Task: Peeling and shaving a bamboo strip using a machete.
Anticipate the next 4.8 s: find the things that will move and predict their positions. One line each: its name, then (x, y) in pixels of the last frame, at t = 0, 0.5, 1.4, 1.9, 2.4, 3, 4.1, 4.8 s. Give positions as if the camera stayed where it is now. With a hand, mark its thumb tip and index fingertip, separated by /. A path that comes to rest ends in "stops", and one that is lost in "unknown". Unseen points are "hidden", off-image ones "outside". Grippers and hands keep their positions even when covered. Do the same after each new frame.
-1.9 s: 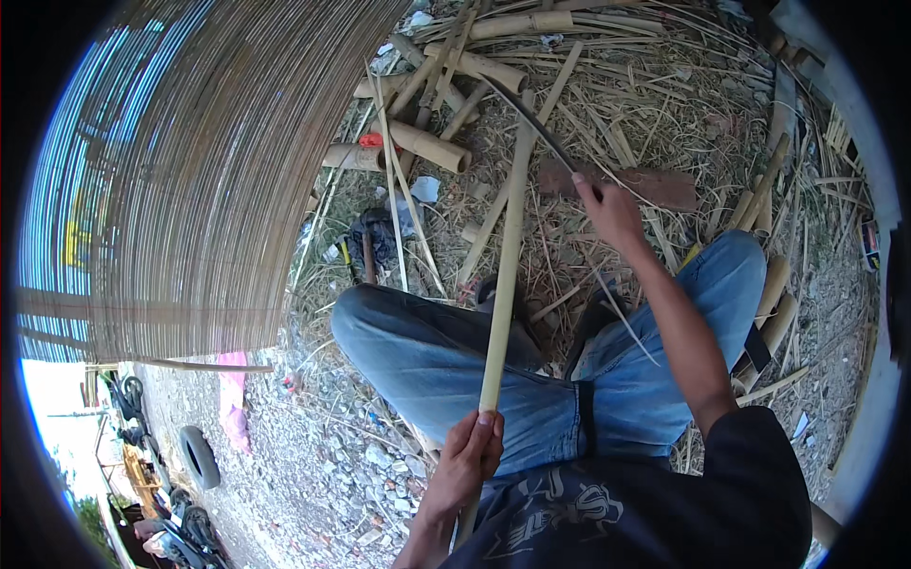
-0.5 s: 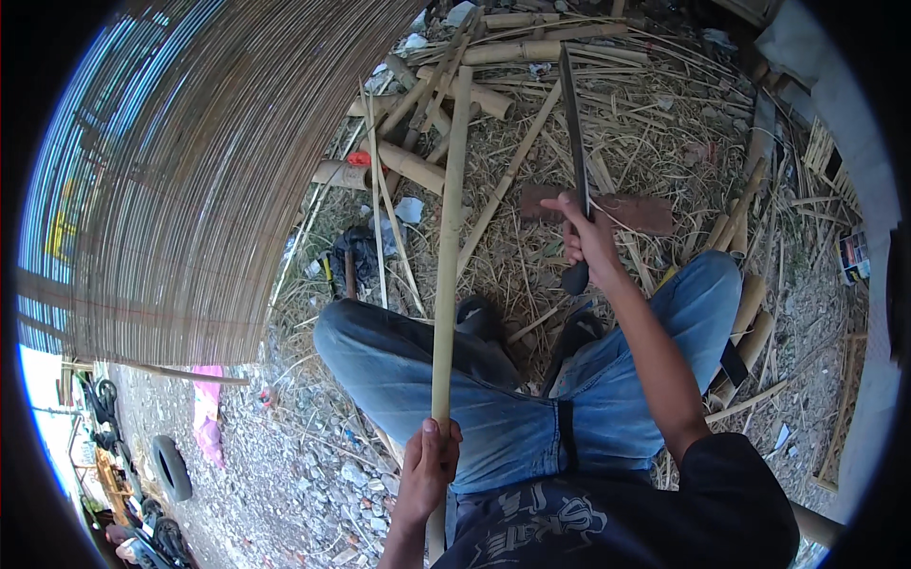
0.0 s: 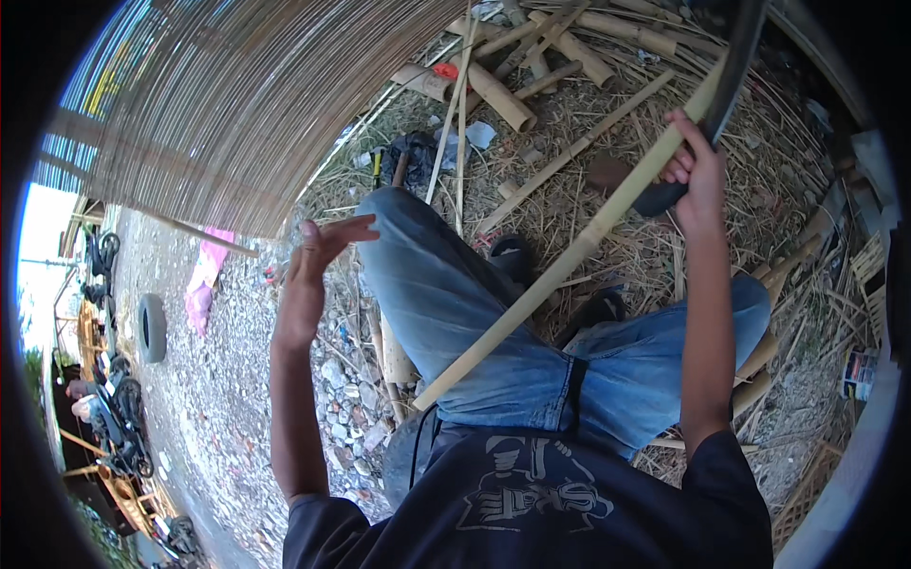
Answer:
machete: (726, 92) (770, 155) (724, 145) (534, 269) (613, 145) (656, 154) (645, 171) (577, 228)
long bamboo strip: (591, 239) (603, 263) (622, 205) (618, 212) (601, 207) (604, 218) (602, 237) (607, 225)
left hand: (311, 224)/(368, 225) (254, 377)/(230, 338) (527, 311)/(523, 340) (530, 324)/(521, 353) (520, 325)/(512, 357) (512, 323)/(504, 350) (512, 331)/(500, 360) (511, 330)/(499, 349)
right hand: (678, 117)/(665, 121) (747, 142)/(738, 141) (698, 214)/(667, 218) (600, 282)/(633, 275) (649, 234)/(641, 260) (680, 216)/(644, 256) (661, 225)/(641, 278) (624, 259)/(621, 313)

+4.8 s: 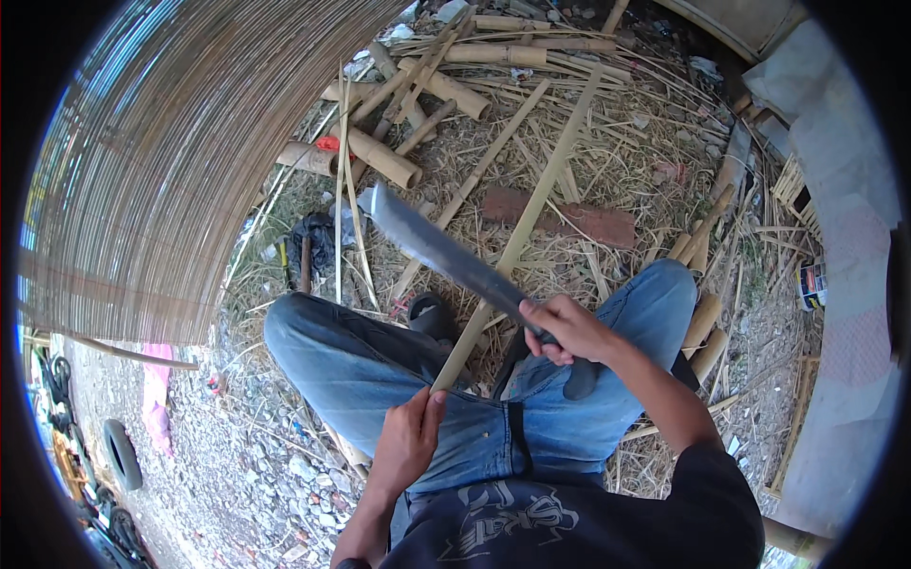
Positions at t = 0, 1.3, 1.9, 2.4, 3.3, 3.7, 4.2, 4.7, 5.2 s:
machete: (477, 277) (494, 261) (531, 232) (491, 285) (498, 271) (503, 260) (510, 267) (532, 246) (508, 268)
long bamboo strip: (505, 265) (511, 280) (507, 290) (498, 281) (509, 294) (517, 301) (510, 293) (520, 286) (508, 290)
left hand: (440, 395)/(437, 413) (444, 397)/(441, 430) (451, 397)/(448, 430) (459, 395)/(455, 421) (456, 399)/(452, 419) (456, 397)/(449, 418) (455, 394)/(450, 408) (456, 387)/(448, 403) (456, 383)/(450, 403)
right hand: (530, 294)/(545, 343) (545, 285)/(556, 337) (557, 272)/(563, 323) (541, 304)/(554, 352) (547, 290)/(560, 341) (540, 296)/(553, 343) (550, 290)/(560, 338) stops

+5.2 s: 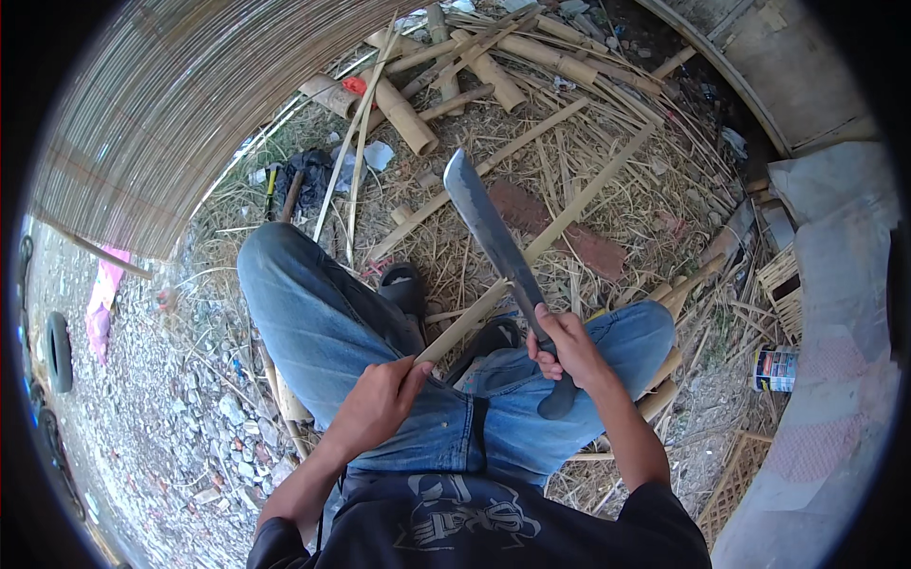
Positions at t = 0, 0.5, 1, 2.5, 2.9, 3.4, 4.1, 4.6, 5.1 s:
machete: (508, 263) (514, 253) (513, 255) (522, 263) (561, 240) (528, 258) (537, 252) (516, 258) (546, 242)
long bamboo strip: (505, 284) (508, 280) (511, 278) (511, 274) (522, 276) (519, 271) (525, 268) (511, 270) (526, 268)
left hand: (429, 363)/(415, 381) (438, 359)/(423, 378) (426, 364)/(408, 402) (421, 366)/(416, 416) (430, 377)/(414, 423) (436, 367)/(418, 410) (439, 367)/(422, 413) (437, 363)/(423, 404) (446, 363)/(432, 407)
right hand: (544, 301)/(539, 350) (538, 301)/(529, 351) (549, 295)/(544, 345) (556, 300)/(548, 350) (575, 288)/(562, 339) (558, 300)/(547, 352) (563, 303)/(552, 354) (551, 303)/(544, 353) (562, 292)/(549, 342)

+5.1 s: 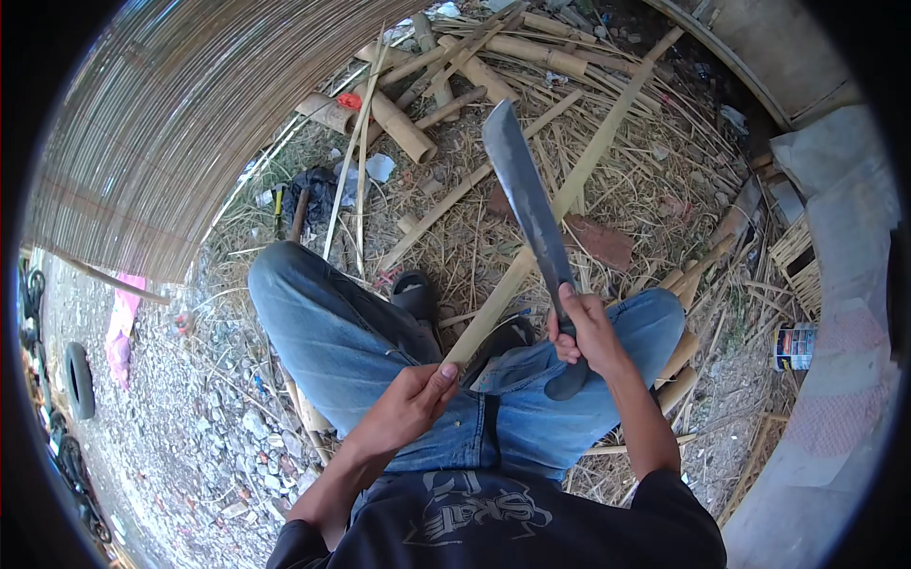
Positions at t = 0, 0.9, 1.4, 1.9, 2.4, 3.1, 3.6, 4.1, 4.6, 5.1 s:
machete: (542, 238) (464, 319) (520, 264) (607, 172) (604, 186) (560, 205) (550, 211) (596, 190) (654, 164) (648, 218)
long bamboo strip: (522, 265) (519, 254) (492, 202) (375, 45) (80, 125) hidden outside (380, 272) (531, 203) (551, 238)
left hand: (451, 365)/(441, 408) (457, 358)/(452, 399) (446, 308)/(464, 350) (393, 183)/(447, 225) (138, 136)/(178, 110) unknown
right hand: (562, 285)/(554, 336) (523, 335)/(534, 379) (557, 299)/(554, 344) (603, 212)/(576, 227) (597, 231)/(582, 250) (574, 242)/(574, 259) (560, 237)/(560, 240) unknown

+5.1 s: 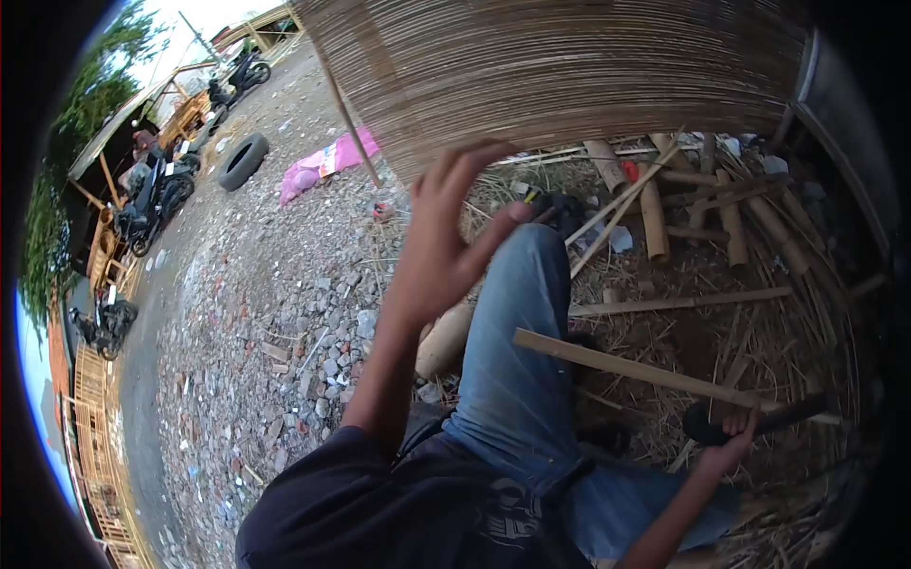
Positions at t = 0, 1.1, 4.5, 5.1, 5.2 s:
machete: (769, 420) (761, 425) (564, 365) (527, 377) (533, 374)
long bamboo strip: (697, 387) (684, 365) (560, 367) (551, 370) (550, 369)
left hand: (520, 221)/(514, 155) (577, 308)/(574, 271) (523, 389)/(515, 407) (510, 396)/(506, 411) (509, 396)/(504, 411)
right hand: (757, 404)/(746, 423) (755, 408)/(746, 418) (578, 396)/(611, 383) (545, 409)/(583, 401) (548, 405)/(586, 401)

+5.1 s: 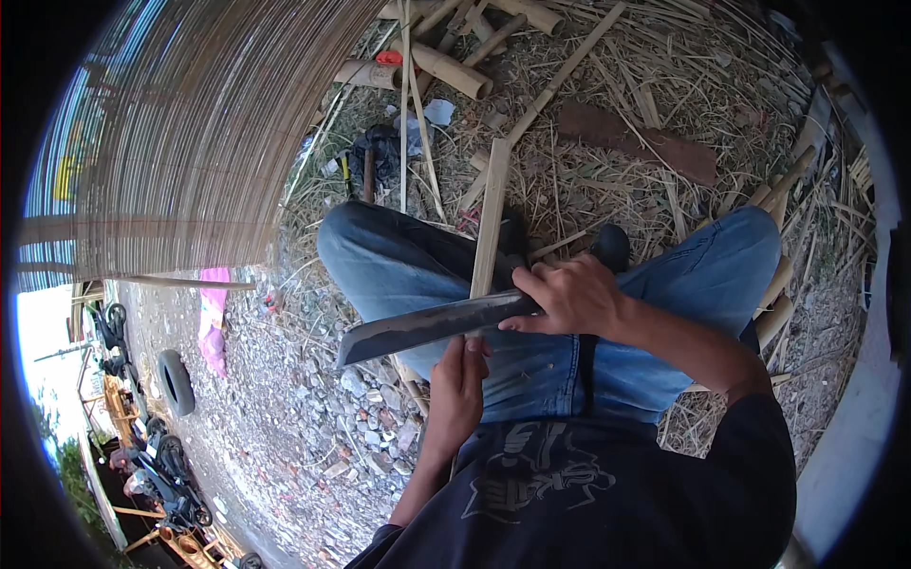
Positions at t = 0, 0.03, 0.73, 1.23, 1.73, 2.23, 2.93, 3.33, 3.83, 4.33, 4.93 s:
machete: (467, 314) (469, 307) (488, 265) (497, 249) (498, 261) (517, 185) (493, 272) (488, 299) (480, 334) (520, 216) (470, 227)
long bamboo strip: (481, 284) (479, 285) (484, 299) (483, 299) (490, 309) (481, 303) (496, 306) (471, 313) (492, 284) (469, 292) (470, 269)
left hand: (472, 343)/(484, 353) (471, 343)/(483, 355) (472, 337)/(481, 361) (472, 340)/(478, 361) (482, 338)/(486, 363) (473, 341)/(479, 363) (486, 343)/(490, 365) (464, 353)/(472, 376) (485, 335)/(492, 356) (458, 328)/(467, 356) (470, 300)/(484, 317)
right hand: (508, 323)/(536, 279) (508, 318)/(539, 275) (532, 278)/(567, 234) (535, 271)/(575, 242) (534, 272)/(569, 235) (547, 227)/(583, 213) (532, 272)/(570, 245) (623, 140)/(627, 182) (526, 321)/(547, 266) (561, 222)/(594, 193) (523, 260)/(548, 233)

